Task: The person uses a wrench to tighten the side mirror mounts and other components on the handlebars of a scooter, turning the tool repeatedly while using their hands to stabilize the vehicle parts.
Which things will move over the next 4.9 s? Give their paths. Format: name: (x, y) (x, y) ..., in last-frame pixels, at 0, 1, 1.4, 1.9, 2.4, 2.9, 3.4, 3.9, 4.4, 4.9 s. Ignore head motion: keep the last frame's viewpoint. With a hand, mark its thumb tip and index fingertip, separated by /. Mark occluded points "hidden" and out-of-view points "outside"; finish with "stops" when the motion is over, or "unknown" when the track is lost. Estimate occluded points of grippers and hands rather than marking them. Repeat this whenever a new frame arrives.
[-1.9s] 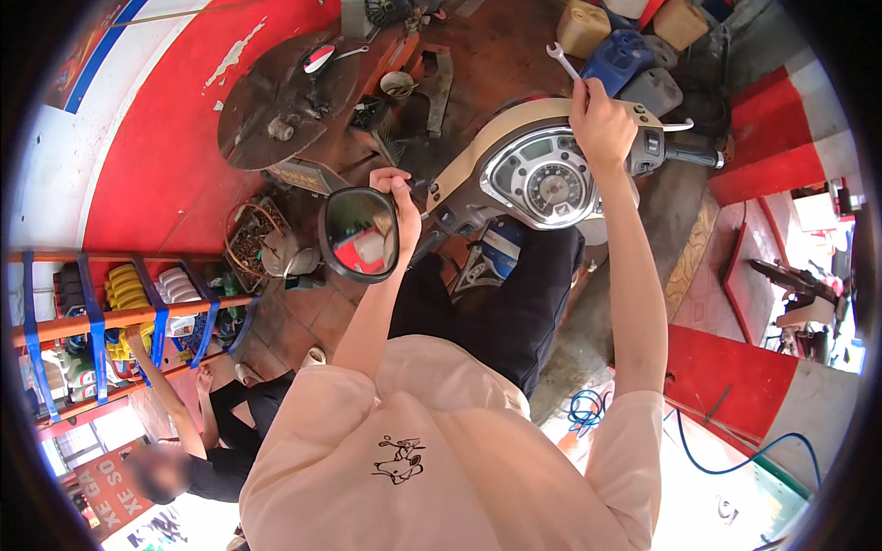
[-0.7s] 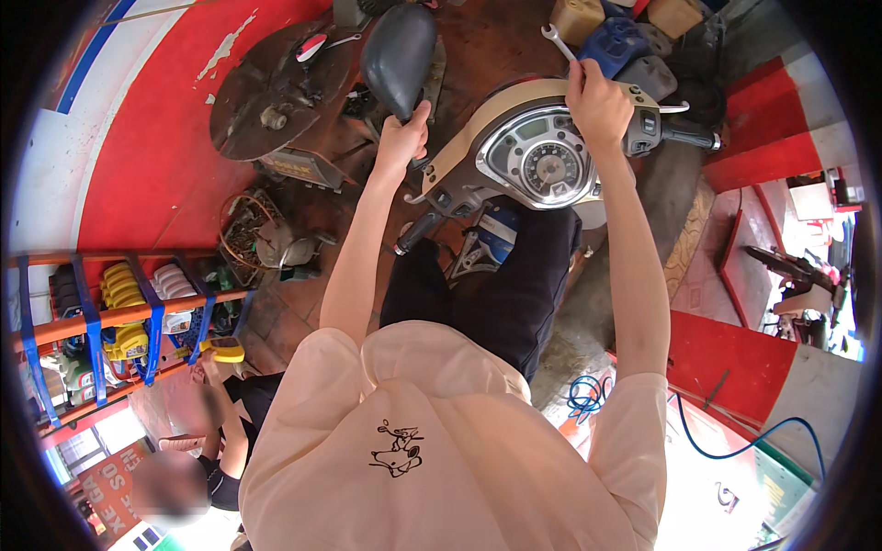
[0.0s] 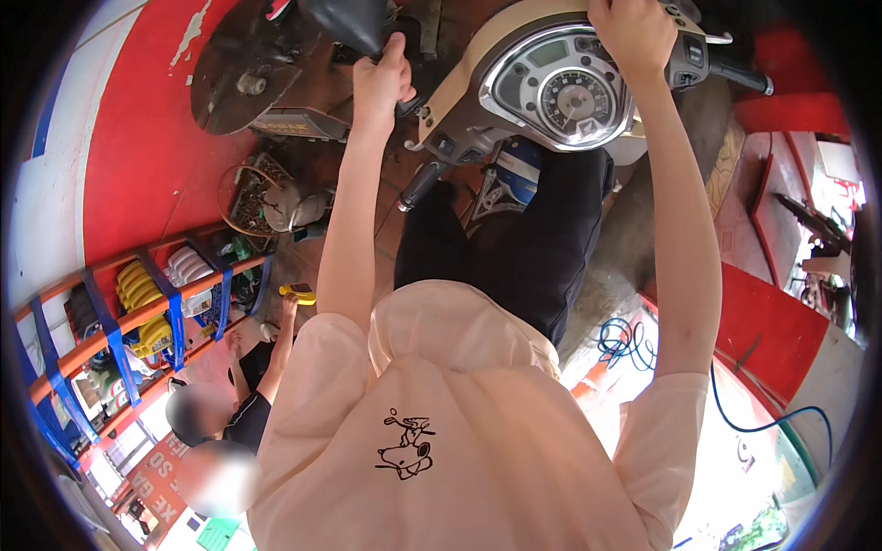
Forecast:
black scooter side mirror: (351, 21) (295, 197) (306, 60) (316, 32) (321, 182) (313, 48) (323, 155) (289, 96) (375, 34) (286, 149)
left hand: (404, 36)/(387, 73) (318, 133)/(357, 126) (374, 50)/(382, 55) (367, 41)/(354, 52) (362, 111)/(377, 108) (362, 48)/(363, 67) (376, 97)/(383, 110) (342, 67)/(354, 86) (408, 67)/(410, 77) (329, 107)/(355, 101)

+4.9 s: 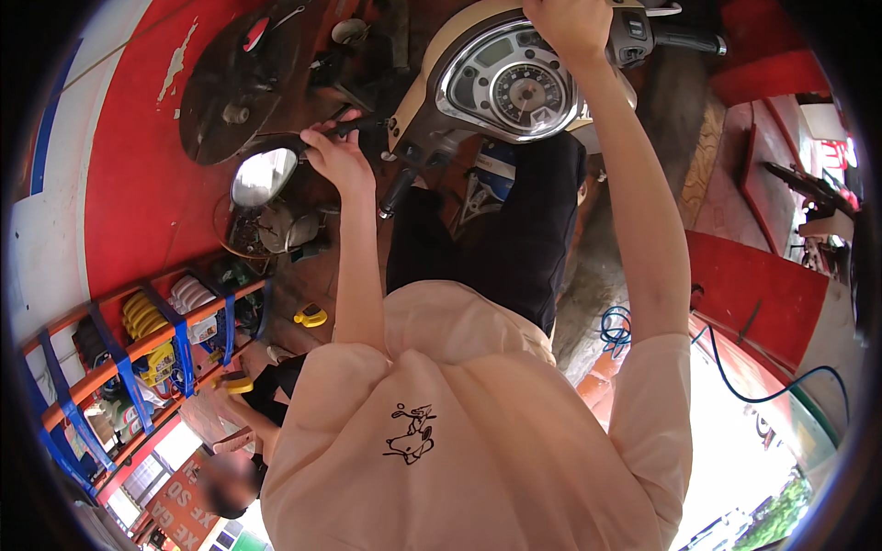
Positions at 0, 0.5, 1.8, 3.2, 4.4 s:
black scooter side mirror: (269, 172) (306, 41) (270, 194) (269, 185) (277, 182)
left hand: (303, 130)/(327, 122) (355, 59)/(364, 78) (293, 148)/(325, 128) (319, 120)/(336, 123) (323, 109)/(344, 118)
right hand: outside outside outside outside (428, 142)/(426, 137)

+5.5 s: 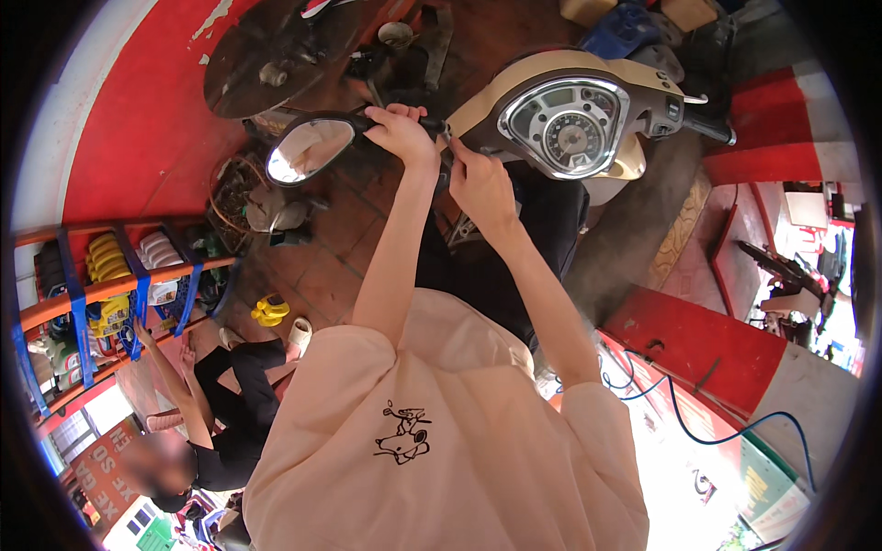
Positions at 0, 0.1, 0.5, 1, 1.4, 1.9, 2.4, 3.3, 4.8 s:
black scooter side mirror: (314, 147) (314, 146) (314, 150) (314, 149) (314, 149) (312, 146) (313, 148) (313, 149) (383, 26)
silver open-end wrench: (452, 141) (451, 139) (451, 138) (452, 154) (448, 150) (444, 148) (445, 152) (447, 148) (416, 254)
left hand: (370, 105)/(386, 113) (371, 105)/(387, 113) (373, 107)/(393, 116) (376, 104)/(389, 114) (374, 105)/(381, 110) (373, 101)/(385, 114) (374, 104)/(385, 116) (374, 91)/(386, 120) (426, 58)/(425, 85)
right hand: (461, 160)/(457, 142) (459, 159)/(454, 141) (462, 159)/(455, 141) (455, 166)/(464, 152) (449, 155)/(448, 171) (447, 154)/(448, 173) (444, 154)/(450, 174) (442, 158)/(446, 174) (416, 253)/(419, 273)

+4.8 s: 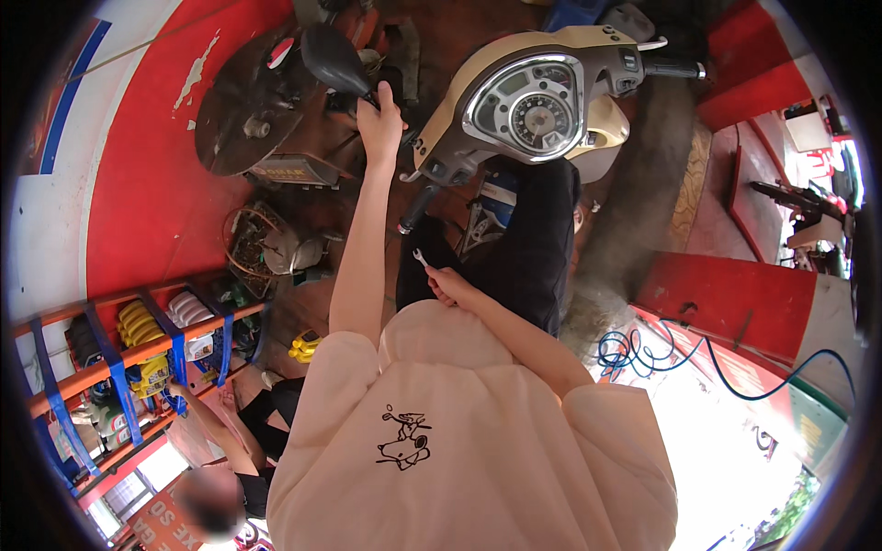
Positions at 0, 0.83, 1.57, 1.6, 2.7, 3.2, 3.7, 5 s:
black scooter side mirror: (335, 62) (340, 52) (318, 87) (322, 79) (374, 81) (334, 200) (308, 211) (297, 172)
left hand: (383, 81)/(389, 106) (382, 93)/(387, 108) (373, 96)/(373, 106) (375, 98)/(373, 106) (396, 100)/(397, 107) (365, 129)/(384, 148) (347, 132)/(364, 157) (343, 122)/(361, 147)

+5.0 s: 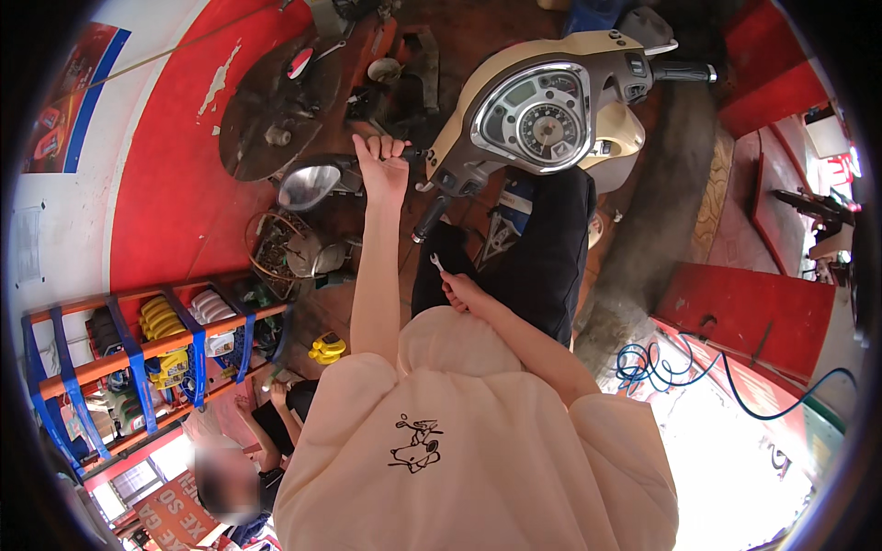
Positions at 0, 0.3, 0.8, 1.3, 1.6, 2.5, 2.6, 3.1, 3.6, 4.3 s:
black scooter side mirror: (313, 183) (330, 100) (358, 60) (312, 201) (315, 129) (324, 105) (351, 65) (339, 169) (312, 161) (429, 59)
left hand: (357, 135)/(374, 158) (387, 100)/(389, 120) (404, 97)/(402, 117) (351, 140)/(368, 161) (366, 108)/(371, 133) (380, 100)/(373, 118) (402, 90)/(391, 111) (403, 142)/(401, 145) (367, 132)/(367, 142) (437, 93)/(431, 98)

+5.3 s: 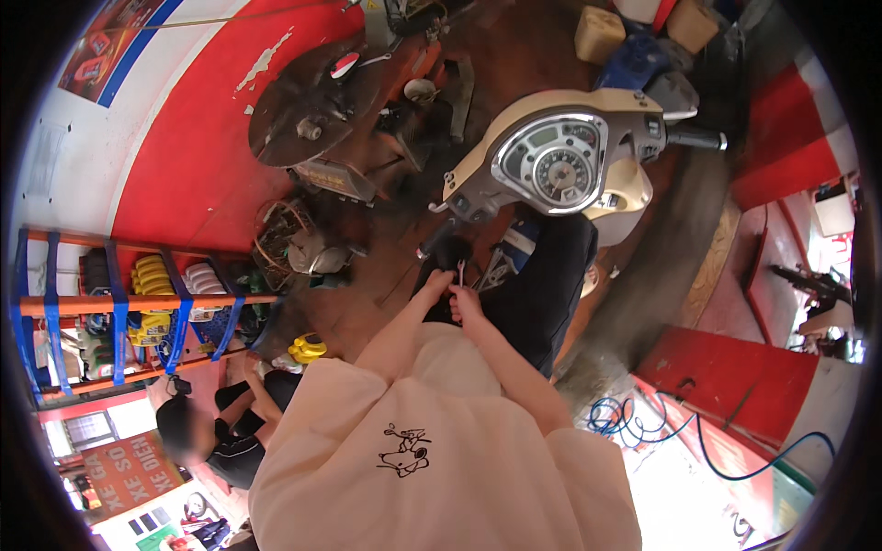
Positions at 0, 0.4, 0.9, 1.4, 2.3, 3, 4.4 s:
black scooter side mirror: (449, 253) (450, 260) (449, 251) (454, 251) (338, 263) (284, 158) (289, 122)
left hand: (450, 273)/(451, 279) (462, 276)/(461, 278) (460, 264)/(456, 269) (473, 243)/(468, 247) (369, 252)/(376, 253) (295, 174)/(291, 177) (355, 216)/(354, 216)

